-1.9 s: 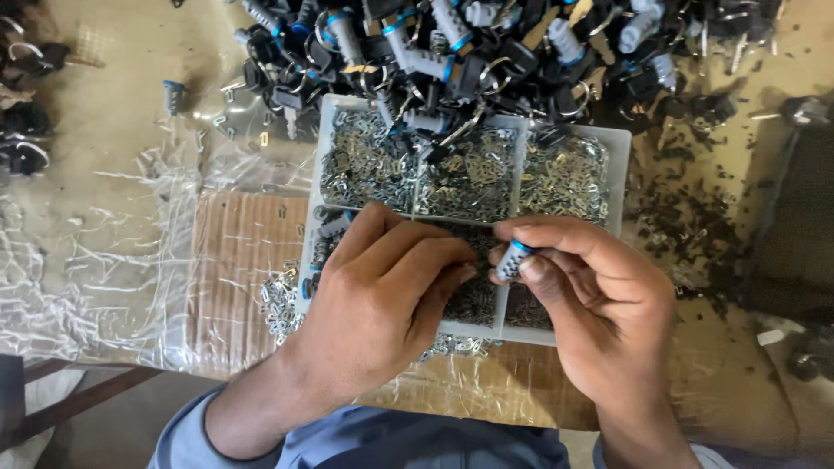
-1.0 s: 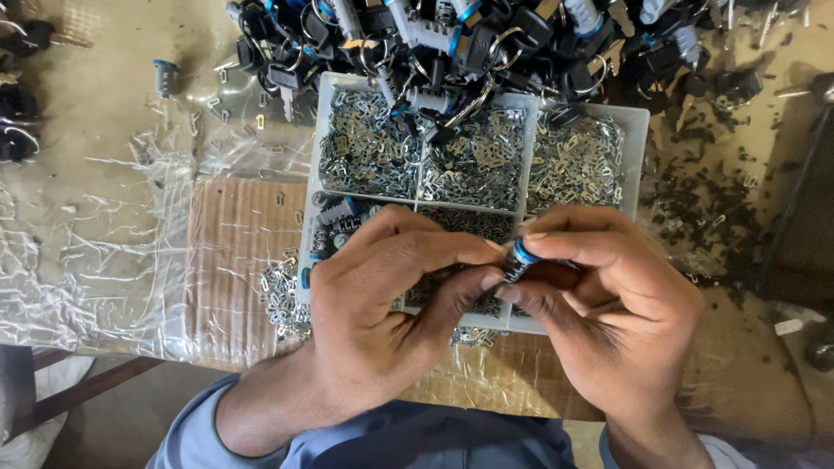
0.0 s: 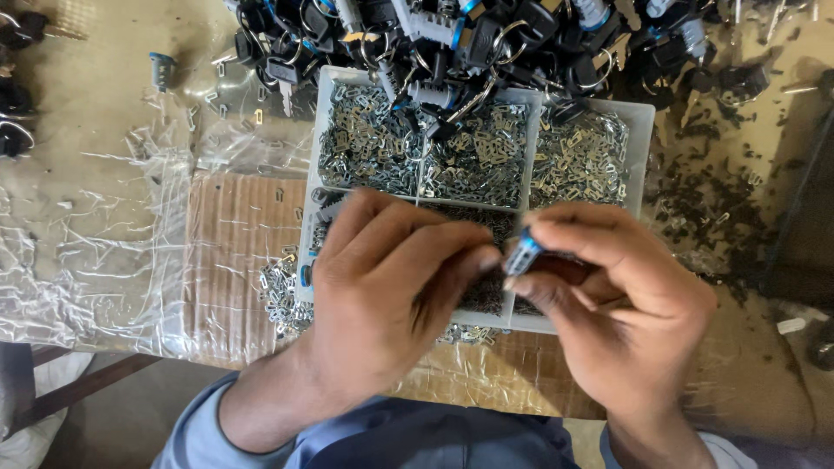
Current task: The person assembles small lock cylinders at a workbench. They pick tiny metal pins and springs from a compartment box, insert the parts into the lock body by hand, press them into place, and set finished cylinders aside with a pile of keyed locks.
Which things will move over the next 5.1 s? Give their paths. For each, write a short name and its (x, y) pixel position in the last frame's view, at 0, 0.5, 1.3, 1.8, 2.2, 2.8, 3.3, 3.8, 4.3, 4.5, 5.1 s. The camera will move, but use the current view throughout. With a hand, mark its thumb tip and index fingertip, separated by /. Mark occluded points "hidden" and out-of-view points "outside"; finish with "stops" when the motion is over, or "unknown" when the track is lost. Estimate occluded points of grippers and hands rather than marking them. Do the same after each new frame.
grey lock cylinder with blue cap: (523, 254) (524, 258) (544, 235) (520, 261) (542, 238) (528, 263) (535, 245) (526, 261) (528, 257) (540, 242) (525, 264)
left hand: (495, 267)/(474, 249) (485, 269)/(494, 253) (484, 253)/(470, 248) (493, 281)/(485, 265) (478, 259)/(462, 240) (506, 279)/(488, 268) (487, 261)/(467, 255) (501, 271)/(490, 258) (490, 261)/(486, 243) (472, 260)/(459, 249) (486, 269)/(486, 252)
right hand: (526, 270)/(544, 230) (528, 274)/(546, 239) (538, 260)/(565, 208) (526, 278)/(540, 248) (532, 268)/(557, 221) (528, 275)/(546, 244) (527, 264)/(559, 218) (526, 272)/(543, 241) (526, 272)/(552, 239) (529, 263)/(558, 219) (532, 276)/(552, 249)

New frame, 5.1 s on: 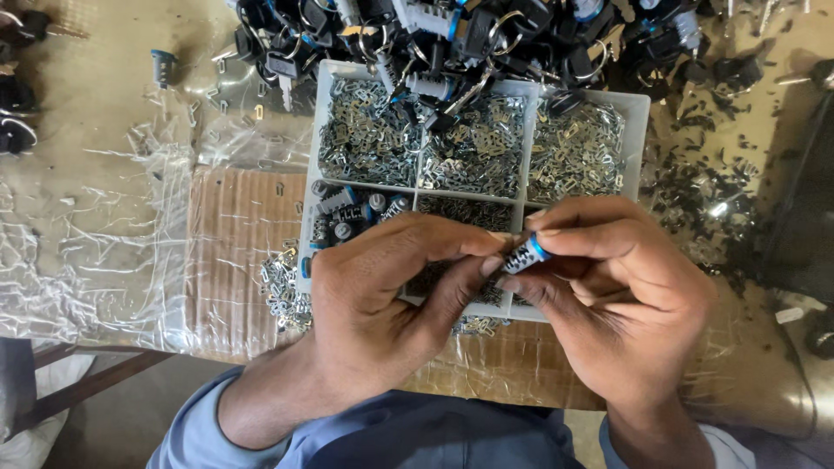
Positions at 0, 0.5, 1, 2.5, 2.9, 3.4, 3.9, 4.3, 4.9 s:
grey lock cylinder with blue cap: (524, 255) (521, 257) (526, 240) (534, 413) (561, 425) (619, 428) (693, 398) (590, 454) (552, 464)
left hand: (486, 260)/(485, 243) (480, 274)/(475, 260) (452, 266)/(449, 257) outside (715, 266)/(770, 250) (467, 464)/(473, 449) (473, 407)/(494, 388) (453, 411)/(458, 393) (496, 413)/(513, 360)
right hand: (531, 267)/(551, 240) (529, 266)/(546, 242) (528, 262)/(551, 216) (522, 433)/(549, 405) (541, 447)/(575, 420) (601, 452)/(651, 423) (657, 420)/(718, 405) outside/(620, 439) outside/(566, 446)

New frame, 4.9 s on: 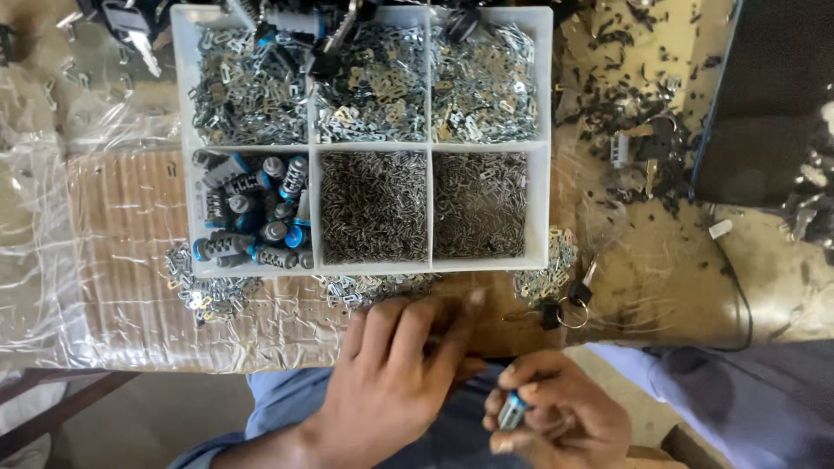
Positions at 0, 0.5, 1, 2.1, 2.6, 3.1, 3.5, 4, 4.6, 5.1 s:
grey lock cylinder with blue cap: (512, 410) (465, 391) (447, 382) (421, 411) (441, 387) (443, 382) (440, 393) (529, 415) (467, 403) (399, 445)
left hand: (449, 370)/(457, 315) (390, 366)/(388, 350) (414, 416)/(420, 401) (309, 375)/(291, 342) (418, 398)/(408, 389) (400, 384)/(396, 384) (419, 422)/(426, 403) (494, 335)/(501, 275) (435, 413)/(430, 407) (390, 459)/(395, 414)
right hand: (502, 434)/(522, 391) (455, 417)/(473, 371) (446, 418)/(460, 376) (419, 434)/(421, 385) (436, 413)/(452, 367) (435, 409)/(450, 360) (440, 440)/(449, 397) (512, 438)/(539, 395) (468, 424)/(485, 380) (430, 460)/(407, 422)

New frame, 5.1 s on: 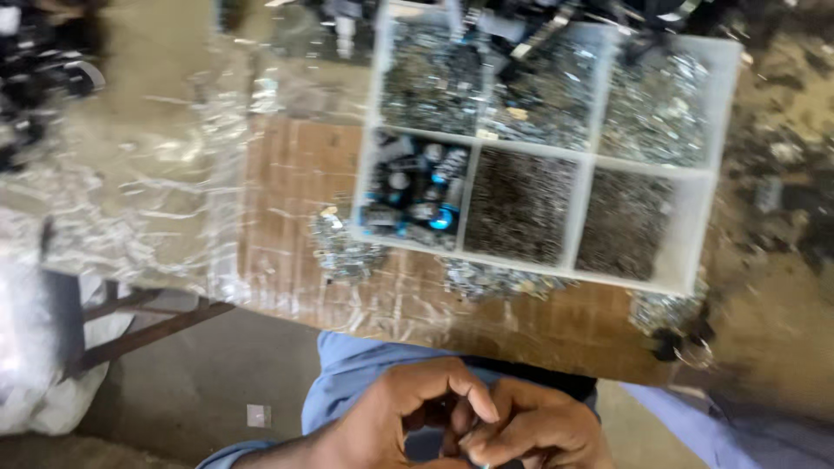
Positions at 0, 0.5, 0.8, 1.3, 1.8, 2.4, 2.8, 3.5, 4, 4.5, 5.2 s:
grey lock cylinder with blue cap: (477, 443) (488, 415) (496, 408) (514, 400) (496, 402) (471, 433) (503, 410) (511, 412) (505, 407) (537, 425) (508, 408)
left hand: (477, 452)/(481, 411) (390, 340)/(375, 284) (385, 353)/(381, 334) (400, 365)/(409, 347) (481, 425)/(490, 411) (458, 433)/(455, 398) (416, 377)/(421, 353) (507, 421)/(504, 418) (494, 436)/(495, 424) (480, 377)/(489, 350) (497, 434)/(509, 419)
right hand: (506, 465)/(487, 422) (487, 440)/(492, 395) (489, 438)/(501, 388) (499, 427)/(520, 372) (490, 425)/(505, 383) (476, 450)/(481, 411) (490, 433)/(511, 386) (504, 437)/(522, 394) (502, 432)/(514, 393) (520, 437)/(545, 398) (505, 428)/(517, 393)

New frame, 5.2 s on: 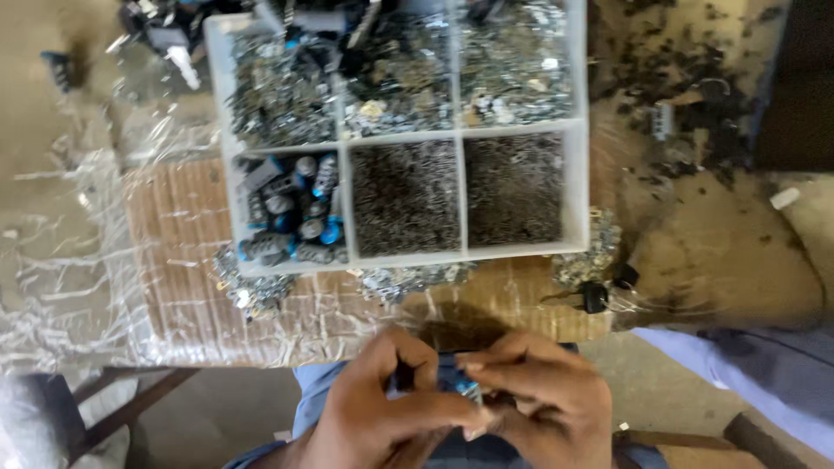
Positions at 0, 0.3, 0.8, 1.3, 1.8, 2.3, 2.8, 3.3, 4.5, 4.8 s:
grey lock cylinder with blue cap: (470, 391) (617, 378) (462, 366) hidden hidden hidden hidden hidden hidden hidden
black-headed keys on a ring: (609, 289) (609, 289) (386, 368) hidden hidden hidden hidden hidden hidden hidden
grey lock cylinder with blue cap: hidden hidden hidden hidden (383, 255) (477, 168) (466, 196) (465, 209) (469, 186) (462, 193)
left hand: (458, 422)/(462, 406) (585, 397)/(585, 355) (448, 387)/(421, 356) (302, 298)/(285, 260) (370, 277)/(361, 231) (426, 207)/(414, 190) (425, 213)/(403, 190) (429, 219)/(402, 205) (420, 218)/(421, 191) (428, 213)/(413, 188)
right hand: (472, 411)/(476, 374) (610, 397)/(613, 368) (498, 359)/(496, 345) (475, 365)/(485, 288) (425, 231)/(398, 177) (489, 180)/(493, 126) (471, 227)/(480, 167) (472, 225)/(474, 184) (474, 209)/(484, 152) (470, 212)/(476, 161)

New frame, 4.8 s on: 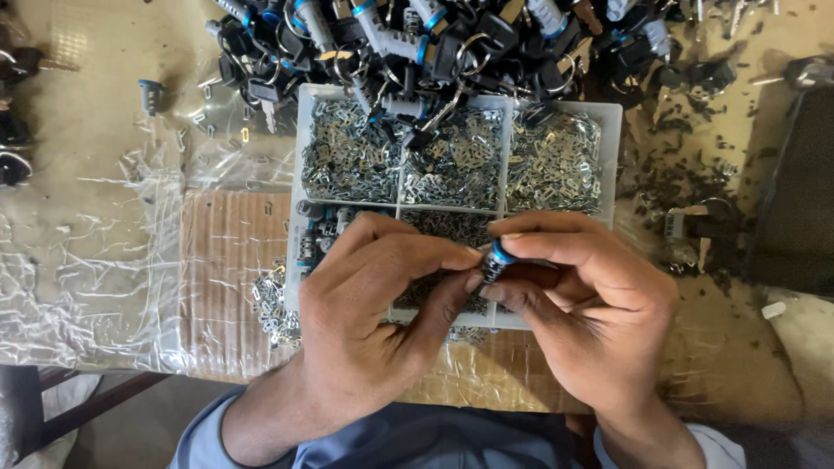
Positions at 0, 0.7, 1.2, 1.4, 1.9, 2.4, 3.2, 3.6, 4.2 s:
grey lock cylinder with blue cap: (495, 262) (502, 266) (483, 270) (472, 274) (521, 232) (501, 255) (497, 242) (493, 267) (490, 272)
left hand: (466, 278)/(461, 257) (469, 271)/(456, 250) (465, 284)/(438, 269) (449, 290)/(422, 279) (464, 268)/(452, 256) (469, 268)/(464, 244) (458, 266)/(453, 255) (467, 270)/(446, 253) (469, 278)/(440, 265)
right hand: (499, 279)/(513, 238) (501, 282)/(520, 246) (481, 284)/(497, 257) (477, 284)/(483, 266) (511, 265)/(529, 208) (499, 276)/(516, 230) (493, 270)/(508, 212) (492, 286)/(507, 244) (491, 288)/(503, 255)

